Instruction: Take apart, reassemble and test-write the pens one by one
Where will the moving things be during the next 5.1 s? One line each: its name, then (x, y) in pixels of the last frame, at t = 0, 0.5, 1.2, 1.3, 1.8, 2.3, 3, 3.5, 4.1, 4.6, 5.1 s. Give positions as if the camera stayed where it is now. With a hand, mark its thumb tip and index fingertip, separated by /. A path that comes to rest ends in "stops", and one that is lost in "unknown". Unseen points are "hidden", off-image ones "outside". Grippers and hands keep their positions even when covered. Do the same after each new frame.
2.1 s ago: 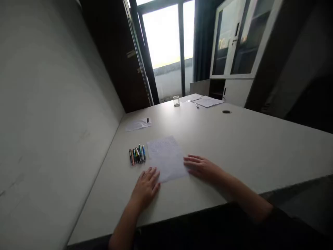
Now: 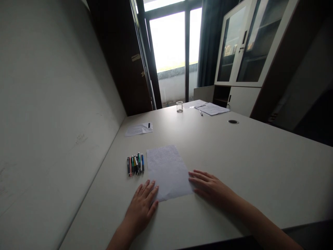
left hand: (157, 202)/(160, 187) (156, 203)/(159, 186) (167, 190)/(166, 171) stops
right hand: (196, 190)/(188, 180) (195, 193)/(186, 180) (172, 187)/(166, 168) (172, 187)/(165, 168) (172, 192)/(166, 170) unknown

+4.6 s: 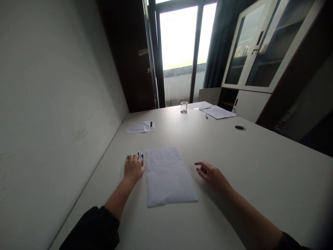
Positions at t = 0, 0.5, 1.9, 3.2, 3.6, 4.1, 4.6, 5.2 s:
blue pen barrel: (143, 159) (146, 160) (159, 162) (161, 168) stops
left hand: (144, 164)/(143, 164) (147, 165)/(146, 165) (156, 164)/(154, 159) (163, 173)/(164, 171) stops
right hand: (199, 169)/(194, 166) (197, 169)/(193, 166) (172, 164)/(174, 172) (171, 170)/(170, 171) (171, 169)/(171, 172) (171, 169)/(172, 173) (171, 169)/(172, 172) (171, 171)/(170, 167)

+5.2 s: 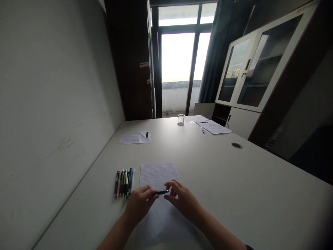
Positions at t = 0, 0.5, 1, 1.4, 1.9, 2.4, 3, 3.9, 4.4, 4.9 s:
blue pen barrel: (155, 193) (155, 193) (154, 193) (153, 191) (146, 188) (133, 180) (130, 180) (140, 189) (137, 186) (131, 182)
silver pen tip cone: hidden hidden hidden (165, 189) hidden hidden hidden (145, 199) stops
small pen spring: hidden hidden hidden hidden hidden hidden hidden hidden (154, 180) (153, 189)
thin ink refill: hidden hidden hidden hidden hidden hidden hidden hidden (149, 182) (142, 176)
black pen grip sleeve: (162, 192) (161, 192) (160, 192) (159, 190) (147, 183) (136, 176) (133, 175) (146, 187) hidden hidden
left hand: (157, 196)/(159, 193) (156, 196)/(158, 193) (156, 196)/(158, 194) (155, 194)/(158, 190) (148, 190)/(157, 182) (134, 182)/(140, 173) (131, 181)/(137, 172) (143, 190)/(148, 188) (137, 188)/(147, 181) (131, 186)/(141, 178)
right hand: (166, 194)/(166, 189) (166, 194)/(165, 190) (166, 193)/(164, 191) (167, 191)/(166, 192) (168, 189)/(166, 190) (158, 193)/(155, 196) (150, 197)/(144, 200) (153, 185)/(152, 187) (156, 181)/(156, 183) (157, 190)/(156, 193)

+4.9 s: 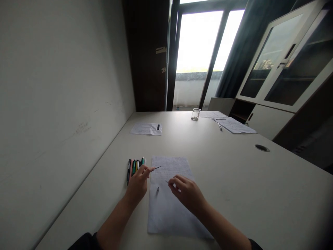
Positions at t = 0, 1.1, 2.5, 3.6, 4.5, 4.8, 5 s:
blue pen barrel: (144, 172) (145, 174) (146, 178) (147, 179) (148, 181) (148, 180) (147, 179)
small pen spring: (167, 182) hidden hidden hidden (164, 192) stops
thin ink refill: (155, 168) (157, 169) (158, 173) (159, 175) (164, 179) (165, 178) (168, 175)
left hand: (144, 177)/(155, 169) (145, 177)/(156, 170) (149, 179)/(158, 174) (150, 180)/(159, 175) (152, 182)/(163, 179) (151, 181)/(162, 178) (150, 179)/(160, 177)
right hand: (171, 184)/(170, 186) (165, 191)/(166, 196) (167, 187)/(163, 184) (163, 194)/(161, 188) (168, 181)/(167, 181) (172, 178)/(171, 180) (179, 173)/(178, 175)

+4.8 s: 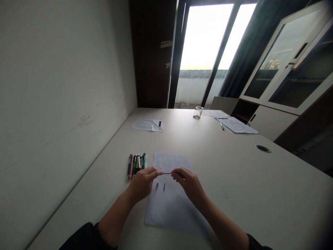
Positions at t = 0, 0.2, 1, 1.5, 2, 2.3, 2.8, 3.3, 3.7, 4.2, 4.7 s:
blue pen barrel: (149, 175) (148, 173) (152, 171) (152, 171) (159, 177) (166, 184) (167, 179) (170, 182) (173, 176) (176, 173) (170, 182)
thin ink refill: (166, 174) (170, 170) (176, 183) (172, 189) stops
black pen grip sleeve: hidden hidden (157, 170) (158, 169) (165, 177) (172, 184) (176, 183) (176, 187) (176, 184) (178, 181) (179, 183)
left hand: (152, 176)/(164, 174) (152, 174)/(162, 172) (154, 173)/(161, 168) (156, 172)/(161, 169) (162, 180)/(165, 177) (166, 188)/(171, 184) (163, 179)/(165, 175) (168, 183)/(169, 174) (164, 179)/(167, 173) (162, 176)/(166, 172) (168, 186)/(168, 176)
right hand: (174, 173)/(173, 175) (181, 169)/(180, 171) (181, 191)/(178, 195) (176, 201)/(171, 202) (179, 185)/(176, 180) (176, 188)/(172, 184) (180, 186)/(178, 185) (176, 190)/(174, 188) (177, 188)/(174, 187) (179, 184)/(177, 183) (180, 185)/(178, 184)

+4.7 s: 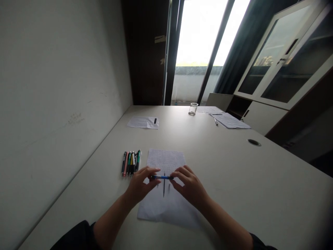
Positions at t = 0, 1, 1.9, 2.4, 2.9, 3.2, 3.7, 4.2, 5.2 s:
blue pen barrel: (162, 177) (162, 174) (159, 166) (157, 164) (156, 163) (157, 164) (156, 164) (158, 165) (168, 175)
black pen grip sleeve: (171, 178) (174, 174) (184, 165) (180, 171) (177, 181) stops
left hand: (160, 181)/(160, 172) (158, 177)/(160, 174) (153, 171)/(155, 167) (151, 169)/(152, 166) (151, 169)/(152, 165) (151, 169)/(152, 166) (151, 169)/(152, 166) (152, 170)/(153, 167) (157, 177)/(160, 172)
right hand: (172, 179)/(170, 178) (176, 176)/(173, 172) (187, 170)/(183, 166) (182, 176)/(178, 172) (178, 184)/(176, 180) (179, 185)/(176, 181) (179, 185)/(173, 178) (178, 182)/(175, 173) (182, 179)/(181, 176)

